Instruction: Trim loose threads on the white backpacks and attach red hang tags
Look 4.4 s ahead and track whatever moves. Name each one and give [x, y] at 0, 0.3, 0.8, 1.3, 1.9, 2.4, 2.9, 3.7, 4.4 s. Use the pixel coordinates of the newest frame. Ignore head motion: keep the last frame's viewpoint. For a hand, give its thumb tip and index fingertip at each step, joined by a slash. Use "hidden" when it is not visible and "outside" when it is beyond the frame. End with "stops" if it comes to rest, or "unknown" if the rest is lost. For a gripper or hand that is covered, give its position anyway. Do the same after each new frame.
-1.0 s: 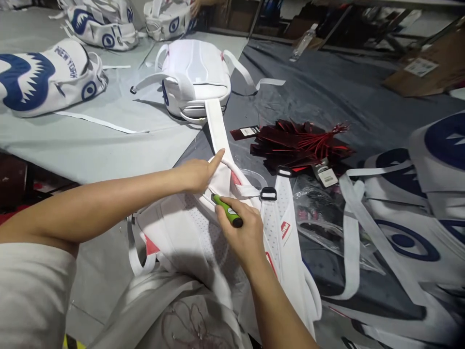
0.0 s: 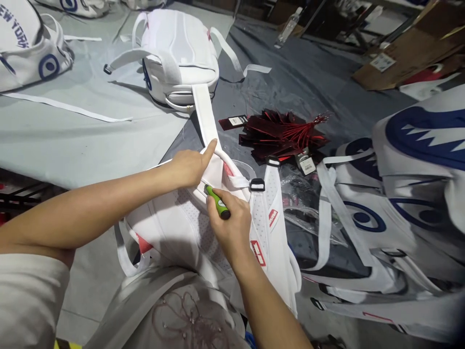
green thread trimming tool: [218, 203] [212, 197] [215, 196] [213, 191] hidden hidden [328, 300] [277, 281] [261, 247]
white shark backpack: [207, 228] [203, 222] [203, 223] [183, 217] [185, 212] [183, 213] [196, 218] stops
small black and pink card: hidden hidden hidden hidden hidden hidden [294, 246] [218, 235] [216, 214]
left hand: [196, 174]/[214, 140] [197, 173]/[214, 139] [198, 173]/[214, 139] [202, 169]/[211, 138] [211, 168]/[214, 137] [210, 169]/[212, 138] [279, 226]/[277, 205] [225, 230]/[231, 216] [210, 211]/[206, 223]
right hand: [208, 195]/[205, 189] [207, 194]/[205, 187] [206, 194]/[204, 187] [203, 192]/[199, 188] [299, 210]/[307, 211] [304, 224]/[296, 220] [309, 258]/[304, 248] [259, 246]/[236, 232] [236, 228]/[230, 218]

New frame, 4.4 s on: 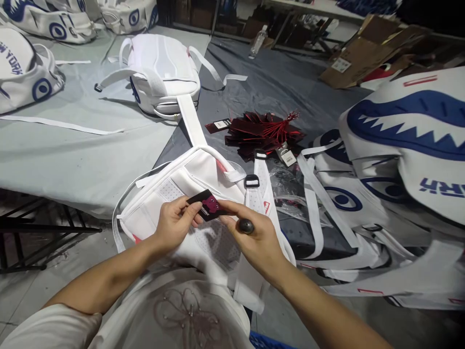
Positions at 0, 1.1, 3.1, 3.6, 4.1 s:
green thread trimming tool: [245, 226] [200, 190] hidden hidden [207, 203]
white shark backpack: [193, 213] [193, 224] outside stops
white shark backpack: [163, 76] [163, 76] [167, 78] [160, 81] [171, 206]
left hand: [201, 203]/[199, 216] [181, 193]/[171, 168] [175, 113]/[172, 96] [168, 109]/[168, 110] unknown
right hand: [224, 214]/[217, 206] [194, 188]/[193, 182] unknown

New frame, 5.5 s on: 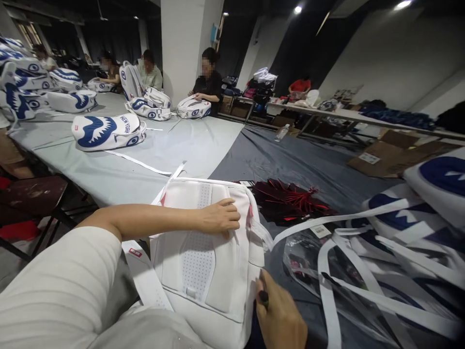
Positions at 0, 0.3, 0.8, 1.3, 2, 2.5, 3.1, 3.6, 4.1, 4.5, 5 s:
green thread trimming tool: [263, 296] [243, 248] [247, 240] [250, 246] [236, 237] [246, 246] [239, 221] [271, 232] [271, 263] stops
white shark backpack: [203, 257] [203, 250] [205, 247] [202, 237] [201, 227] [213, 239] [210, 237] [201, 238] [203, 227] [205, 226] [215, 231]
left hand: [234, 233]/[233, 228] [236, 235]/[234, 233] [233, 233]/[233, 231] [232, 230]/[231, 231] [230, 229]/[230, 232] [235, 235]/[234, 237] [226, 195]/[216, 188] [231, 236]/[240, 221] [234, 235]/[231, 237] [235, 234]/[232, 239] [236, 236]/[238, 242]
right hand: [258, 282]/[257, 266] [249, 245]/[234, 240] [247, 242]/[233, 237] [248, 246]/[238, 243] [238, 240]/[235, 238] [241, 244]/[240, 246] [240, 216]/[241, 213] [266, 217]/[264, 224] [252, 246]/[251, 247] [248, 243]/[247, 246] unknown

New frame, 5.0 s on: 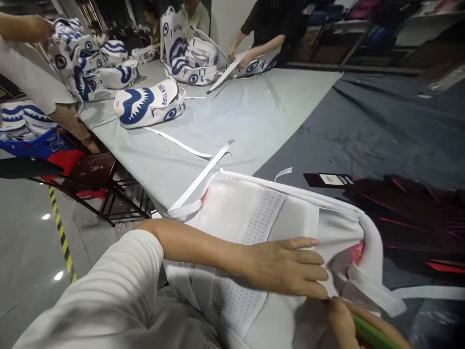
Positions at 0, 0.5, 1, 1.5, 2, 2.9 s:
white shark backpack: [269, 257] [256, 270] outside outside outside [292, 326]
left hand: [314, 286]/[313, 290] [299, 277]/[305, 266] outside [351, 288]/[416, 291] [333, 287]/[433, 289] [329, 266]/[386, 252]

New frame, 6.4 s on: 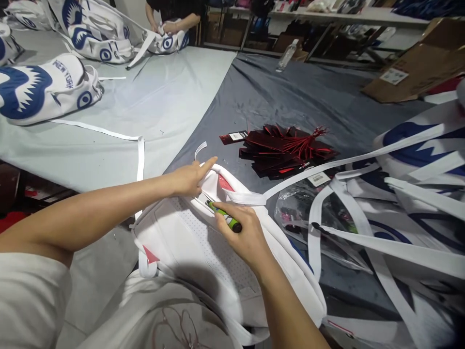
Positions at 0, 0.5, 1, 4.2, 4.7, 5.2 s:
green thread trimming tool: [225, 216] [214, 208] [217, 208] [325, 228] [340, 240] [328, 236]
white shark backpack: [222, 252] [214, 244] [213, 242] hidden hidden [201, 239]
small black and pink card: hidden hidden hidden hidden [314, 232] [284, 214]
right hand: [218, 214]/[211, 207] [209, 205]/[204, 198] [209, 205]/[204, 198] [309, 227]/[315, 226] [335, 247]/[332, 240] [297, 226]/[289, 221]

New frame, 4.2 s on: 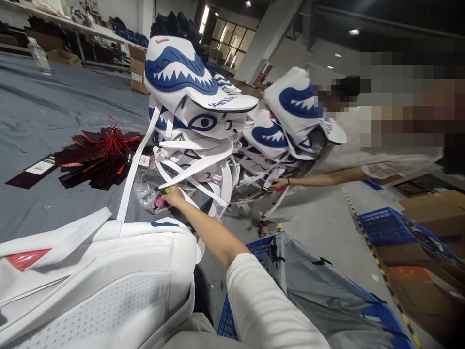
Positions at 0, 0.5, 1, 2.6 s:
green thread trimming tool: [168, 191] [174, 193] [142, 217] hidden
small black and pink card: hidden [164, 200] [110, 231] hidden
right hand: [162, 198]/[165, 194] [175, 198]/[173, 196] [124, 231]/[119, 231] [77, 272]/[83, 275]

